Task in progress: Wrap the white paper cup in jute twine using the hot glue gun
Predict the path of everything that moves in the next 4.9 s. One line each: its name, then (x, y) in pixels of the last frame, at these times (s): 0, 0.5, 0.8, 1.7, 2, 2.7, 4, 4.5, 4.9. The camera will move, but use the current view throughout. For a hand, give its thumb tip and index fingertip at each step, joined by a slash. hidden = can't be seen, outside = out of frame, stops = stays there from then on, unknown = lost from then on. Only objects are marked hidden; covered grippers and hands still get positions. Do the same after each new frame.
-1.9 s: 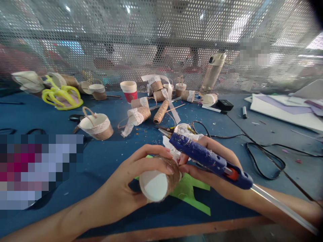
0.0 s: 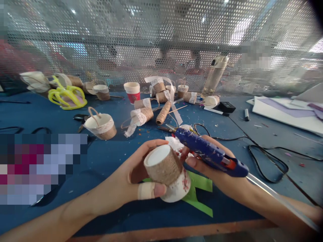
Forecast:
twine-wrapped white paper cup: (168, 173) (158, 159) (153, 157) (149, 188) (136, 209) (123, 227) (134, 137) (145, 151) (144, 154)
blue hot glue gun: (208, 152) (208, 159) (206, 153) (224, 92) (191, 116) hidden (197, 147) (208, 168) (209, 171)
jute twine spool: (164, 113) (164, 113) (164, 113) (164, 113) (161, 115) (176, 108) (194, 107) stops
jute twine strand: hidden hidden hidden (164, 128) (170, 153) (201, 120) (166, 123) hidden hidden
left hand: (163, 194)/(168, 145) (154, 155)/(168, 143) (147, 151)/(160, 139) (150, 164)/(168, 152) (130, 201)/(170, 164) unknown
right hand: (185, 163)/(189, 156) (183, 172)/(184, 156) (185, 162)/(188, 154) (199, 104)/(208, 106) (176, 115)/(176, 116) unknown

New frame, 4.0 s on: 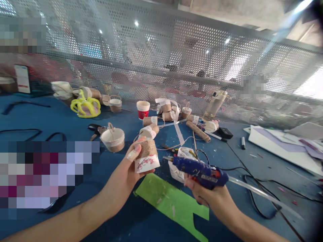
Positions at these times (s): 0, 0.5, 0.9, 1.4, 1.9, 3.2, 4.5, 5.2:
twine-wrapped white paper cup: (147, 155) (155, 170) (156, 174) (156, 171) (155, 171) (154, 171) (156, 175) (155, 175)
blue hot glue gun: (199, 173) (208, 194) (209, 197) (207, 201) (209, 202) (210, 209) (210, 215) (211, 214)
left hand: (141, 145)/(145, 138) (154, 155)/(158, 152) (157, 161)/(158, 159) (158, 163)/(157, 160) (155, 164)/(156, 160) (151, 161)/(159, 157) (151, 160)/(166, 164) (152, 158)/(165, 163)
right hand: (185, 178)/(188, 182) (194, 194)/(203, 199) (196, 197)/(209, 200) (199, 194)/(210, 200) (207, 203)/(210, 201) (199, 199)/(210, 203) (200, 188)/(211, 208) (201, 187)/(212, 207)

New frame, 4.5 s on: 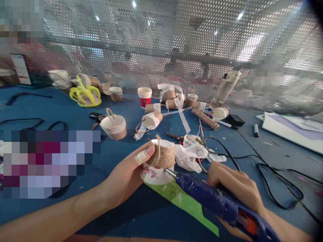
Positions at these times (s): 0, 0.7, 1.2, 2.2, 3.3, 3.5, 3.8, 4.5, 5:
twine-wrapped white paper cup: (158, 162) (158, 161) (155, 160) (156, 161) (158, 162) (166, 174) (172, 185) (163, 170) (163, 166)
blue hot glue gun: (222, 205) (224, 205) (224, 195) (225, 199) (232, 182) (236, 168) (223, 187) (243, 177) (227, 160)
jute twine strand: hidden hidden hidden hidden hidden hidden hidden (191, 181) (188, 170)
left hand: (153, 145)/(170, 150) (153, 143)/(169, 149) (149, 142)/(164, 145) (149, 143)/(163, 144) (158, 147)/(165, 148) (173, 175)/(173, 153) (181, 191)/(185, 167) (168, 155)/(170, 151) (160, 149)/(164, 143)
right hand: (210, 176)/(223, 198) (210, 175)/(225, 197) (209, 187)/(223, 193) (208, 176)/(223, 194) (210, 175)/(222, 183) (201, 170)/(208, 165) (194, 179)/(205, 186) (201, 183)/(212, 179) (195, 170)/(212, 176)

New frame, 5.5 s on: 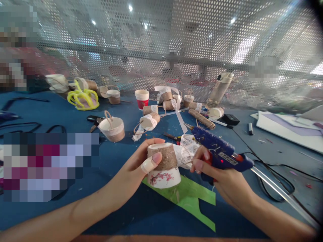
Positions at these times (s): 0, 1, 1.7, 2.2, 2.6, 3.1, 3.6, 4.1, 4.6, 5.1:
twine-wrapped white paper cup: (163, 165) (175, 174) (178, 178) (177, 180) (178, 176) (159, 163) (153, 154) (148, 151) (151, 154) (152, 154)
blue hot glue gun: (220, 151) (215, 151) (219, 153) (220, 156) (218, 155) (213, 164) (218, 179) (214, 181) (217, 188) (219, 193)
jute twine strand: (187, 161) (192, 168) hidden hidden hidden (179, 167) (175, 172) (171, 163) hidden hidden
left hand: (159, 151)/(163, 145) (168, 179)/(172, 151) (169, 192)/(176, 155) (169, 207)/(179, 161) (164, 170)/(172, 147) (161, 151)/(163, 145) (155, 145)/(156, 131) (145, 147)/(152, 129) (147, 151)/(154, 131) (149, 152)/(154, 131)
right hand: (193, 161)/(206, 166) (192, 161)/(201, 167) (193, 164)/(204, 170) (192, 170)/(201, 175) (192, 166)/(203, 171) (187, 178)/(190, 169) (190, 186)/(191, 181) (192, 182)/(202, 186) (197, 187)/(210, 190) (196, 188)/(211, 192)

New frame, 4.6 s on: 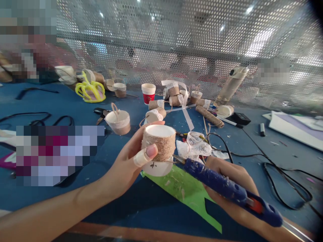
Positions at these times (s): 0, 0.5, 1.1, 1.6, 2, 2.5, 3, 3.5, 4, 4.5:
blue hot glue gun: (228, 190) (229, 195) (230, 197) (228, 195) (227, 197) (227, 191) (229, 193) stops
left hand: (155, 145)/(162, 125) (157, 146)/(162, 125) (159, 150)/(162, 124) (160, 150)/(161, 125) (162, 151)/(161, 126) (156, 144)/(162, 126) (154, 138)/(163, 122) (153, 137)/(163, 124) (150, 136)/(163, 127) (149, 134)/(163, 127)
right hand: (204, 186)/(219, 191) (204, 188)/(220, 193) (204, 188)/(223, 194) (206, 186)/(224, 192) (205, 183)/(224, 193) (208, 180)/(224, 189) (211, 185)/(226, 191) (209, 185)/(226, 191) (210, 185)/(225, 192) (211, 187)/(226, 193)

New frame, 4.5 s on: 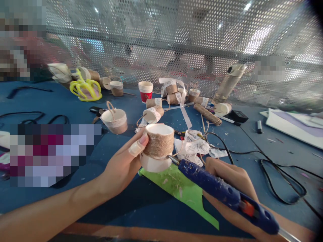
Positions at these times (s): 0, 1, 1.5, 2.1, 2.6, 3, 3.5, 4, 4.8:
twine-wrapped white paper cup: (157, 147) (158, 147) (157, 148) (157, 149) (157, 148) (165, 153) (167, 155) (164, 152) (168, 157)
blue hot glue gun: (225, 193) (226, 193) (226, 187) (227, 188) (226, 188) (238, 168) (221, 159) (224, 162) (229, 153)
jute twine strand: hidden hidden hidden hidden hidden hidden (184, 168) (183, 164) (189, 160)
left hand: (145, 133)/(159, 126) (148, 131)/(160, 122) (147, 130)/(159, 130) (146, 128)/(161, 129) (146, 129)/(161, 129) (156, 135)/(168, 134) (163, 141)/(171, 136) (162, 141)/(168, 136) (164, 144)/(173, 142)
right hand: (208, 185)/(223, 190) (207, 184)/(223, 189) (205, 182)/(222, 187) (203, 180)/(220, 188) (202, 182)/(218, 188) (196, 171)/(197, 154) (190, 173)/(193, 163) (194, 168)/(200, 166) (196, 159)/(208, 162)

